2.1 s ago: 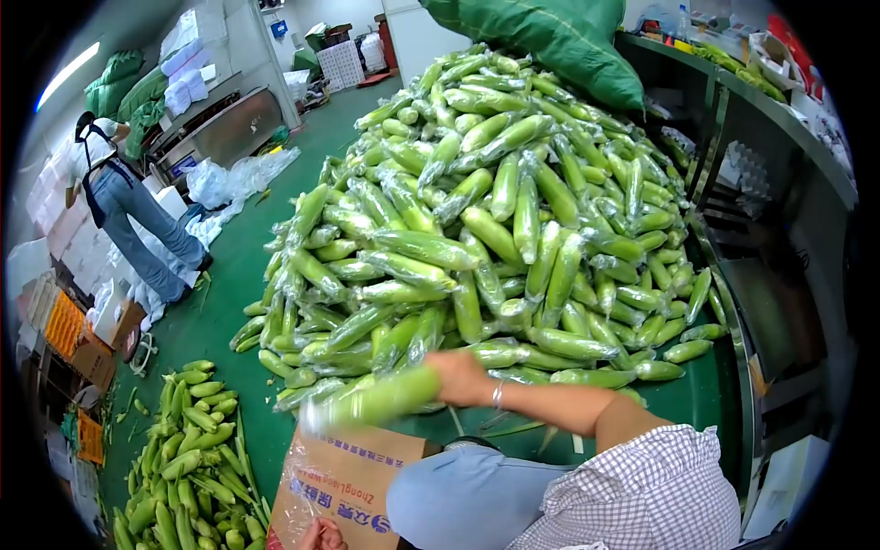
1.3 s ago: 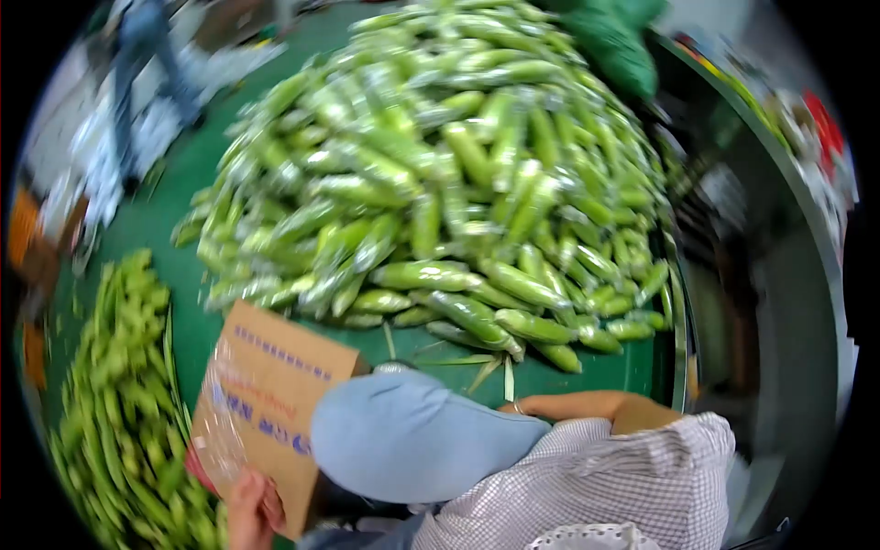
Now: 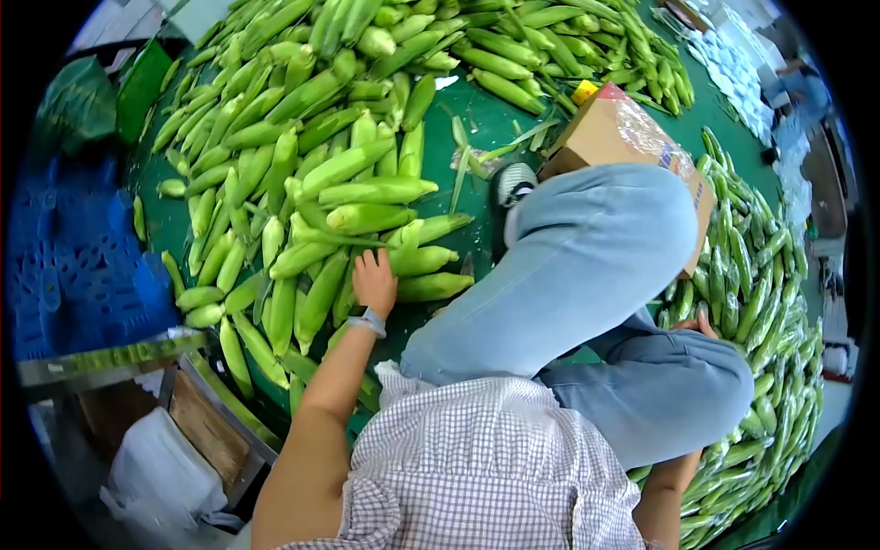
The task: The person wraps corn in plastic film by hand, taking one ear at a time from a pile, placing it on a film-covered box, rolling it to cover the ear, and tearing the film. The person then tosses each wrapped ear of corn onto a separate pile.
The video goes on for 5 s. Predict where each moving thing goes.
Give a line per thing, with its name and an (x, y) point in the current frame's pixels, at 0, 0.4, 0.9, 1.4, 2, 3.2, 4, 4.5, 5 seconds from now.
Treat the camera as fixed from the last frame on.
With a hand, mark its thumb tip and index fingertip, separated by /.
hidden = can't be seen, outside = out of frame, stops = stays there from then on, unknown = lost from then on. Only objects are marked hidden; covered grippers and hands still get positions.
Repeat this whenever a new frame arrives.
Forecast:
ear of corn in green husk: hidden (513, 78) (679, 134) (676, 140) (646, 180) (633, 170) (717, 232) hidden hidden
clear plastic cling film: (646, 135) (646, 135) (659, 165) (645, 137) (658, 149) (664, 147) (672, 156) (672, 156) (666, 148)
left hand: (395, 274)/(381, 250) (519, 125)/(508, 89) (663, 139)/(673, 116) (653, 153)/(664, 138) (636, 165)/(624, 165) (641, 162)/(625, 186) (653, 163)/(647, 182) unknown
right hand: (703, 307)/(677, 335) (672, 265)/(669, 277) (686, 203)/(683, 210) (672, 144)/(679, 131) (642, 205)/(646, 184) (657, 174)/(659, 162) (713, 264)/(721, 270) unknown

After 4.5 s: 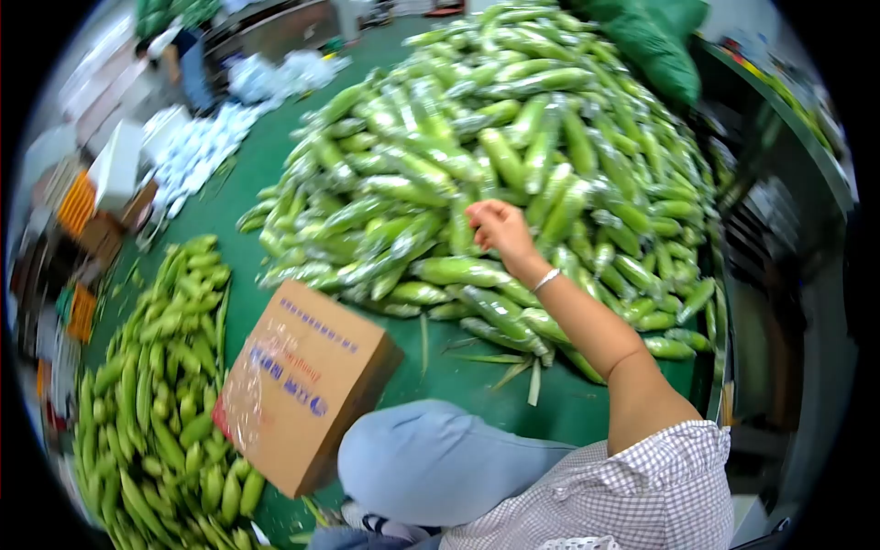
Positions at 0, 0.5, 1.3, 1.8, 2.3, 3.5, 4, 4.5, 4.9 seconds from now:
ear of corn in green husk: hidden (233, 502) (235, 382) (294, 444) (257, 396) (269, 416) (426, 212) hidden hidden

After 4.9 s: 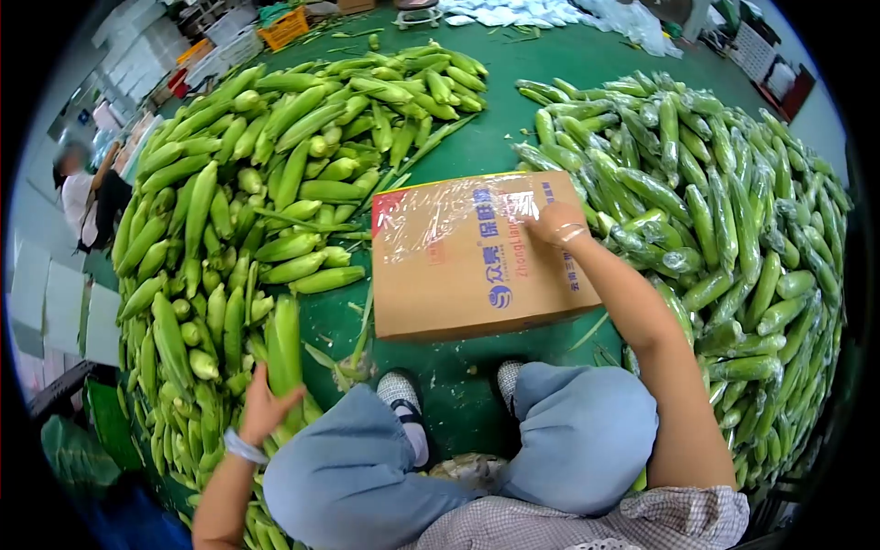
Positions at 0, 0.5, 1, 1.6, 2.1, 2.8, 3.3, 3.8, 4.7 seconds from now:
ear of corn in green husk: (285, 357) (488, 193) (458, 188) (454, 261) (480, 268) (400, 286) (690, 235) hidden hidden
ear of corn in green husk: hidden hidden hidden hidden hidden hidden hidden (174, 331) (468, 196)
clear plastic cling film: (461, 217) (467, 204) (436, 218) (469, 215) (464, 219) (450, 216) stops
left hand: (304, 392)/(283, 362) (463, 217)/(467, 180) (409, 253)/(397, 251) (484, 296)/(475, 263) (464, 291)/(469, 259) (399, 246)/(388, 238) (327, 294)/(328, 294) (182, 320)/(187, 321) (438, 228)/(442, 197)
right hand: (528, 221)/(549, 219) (563, 171)/(567, 183) (469, 200)/(465, 174) (465, 227)/(461, 212) (495, 200)/(492, 192) (438, 352)/(428, 321) (678, 283)/(688, 266) (684, 255)/(685, 244) (461, 203)/(461, 177)

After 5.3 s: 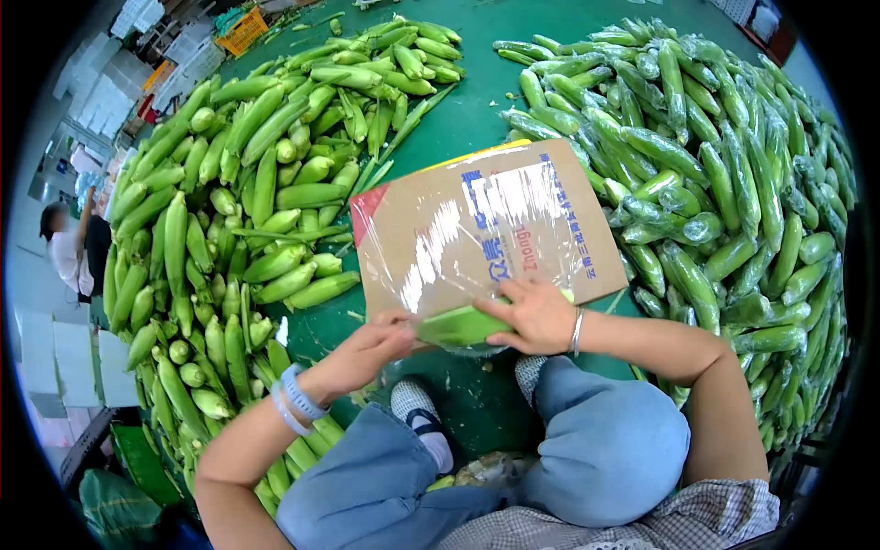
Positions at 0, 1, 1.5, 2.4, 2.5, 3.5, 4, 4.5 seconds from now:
ear of corn in green husk: (474, 323) (441, 438) (385, 332) hidden hidden hidden hidden hidden
ear of corn in green husk: hidden hidden hidden (175, 381) (175, 384) (451, 194) (487, 283) (463, 229)
clear plastic cling film: (467, 241) (433, 209) (442, 222) (442, 222) (442, 222) (438, 199) (479, 217) (452, 191)
left hand: (415, 335)/(409, 355) (427, 443)/(452, 428) (342, 295)/(321, 260) (191, 394)/(172, 396) (190, 393)/(181, 393) (447, 239)/(431, 217) (383, 319)/(382, 325) (500, 276)/(485, 214)
right hand: (493, 331)/(479, 295) (486, 188)/(487, 180) (431, 380)/(410, 338) (803, 254)/(809, 242) (730, 190)/(722, 184) (455, 202)/(441, 167) (511, 295)/(500, 258) (457, 163)/(449, 151)

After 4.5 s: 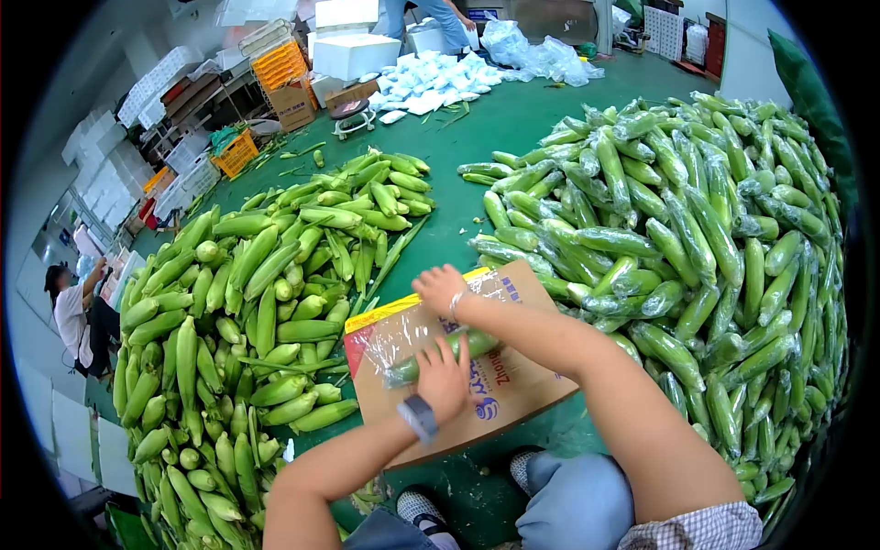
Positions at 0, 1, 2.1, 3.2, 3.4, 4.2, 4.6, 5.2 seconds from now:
ear of corn in green husk: (440, 357) (360, 416) (755, 269) hidden hidden hidden hidden hidden
ear of corn in green husk: hidden hidden (214, 509) (214, 475) (251, 380) (416, 324) (427, 331) (426, 388)
clear plastic cling film: (426, 327) (419, 330) (419, 330) (419, 330) (418, 325) (414, 341) (423, 357) (439, 335)
left hand: (477, 392)/(456, 343) (360, 432)/(391, 414) (286, 439)/(264, 434) (219, 475)/(226, 468) (284, 431)/(280, 412) (413, 362)/(392, 336) (375, 395)/(371, 398) (465, 411)/(444, 367)
right hand: (430, 300)/(423, 290) (411, 454)/(387, 431) (729, 319)/(736, 316) (502, 327)/(511, 303) (479, 313)/(499, 305) (427, 334)/(413, 304) (447, 344)/(432, 317) (432, 344)/(422, 327)

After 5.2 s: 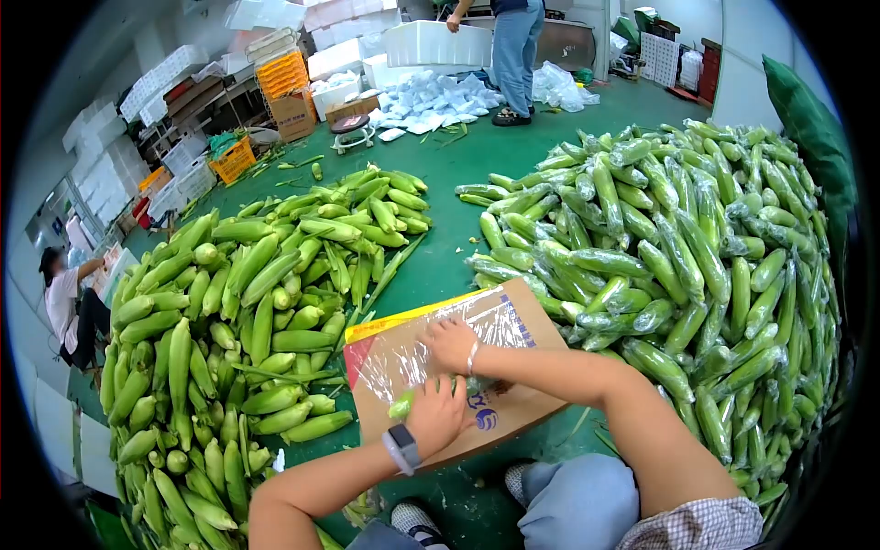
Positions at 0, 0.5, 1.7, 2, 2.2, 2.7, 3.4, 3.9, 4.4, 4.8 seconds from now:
ear of corn in green husk: (433, 396) (473, 433) (394, 480) (627, 261) hidden hidden hidden hidden hidden hidden
ear of corn in green husk: (316, 426) (316, 426) (316, 426) (316, 426) (312, 428) (317, 430) (414, 361) (424, 340) (459, 439) (430, 366)
clear plastic cling film: (440, 348) (429, 359) (431, 353) (431, 353) (431, 353) (429, 361) (427, 343) (403, 371) (443, 369) (412, 346)
left hand: (466, 421)/(447, 378) (447, 459)/(462, 438) (386, 445)/(441, 465) (318, 437)/(317, 439) (289, 440)/(276, 434) (297, 440)/(283, 416) (453, 358)/(439, 331) (396, 414)/(388, 413) (453, 456)/(443, 443) (460, 385)/(439, 344)
right hand: (433, 356)/(423, 339) (441, 334)/(439, 326) (440, 423)/(420, 419) (622, 311)/(631, 295) (741, 248)/(732, 251) (499, 349)/(520, 334) (447, 333)/(444, 330) (437, 359)/(422, 331) (463, 435)/(443, 416) (446, 334)/(445, 324)

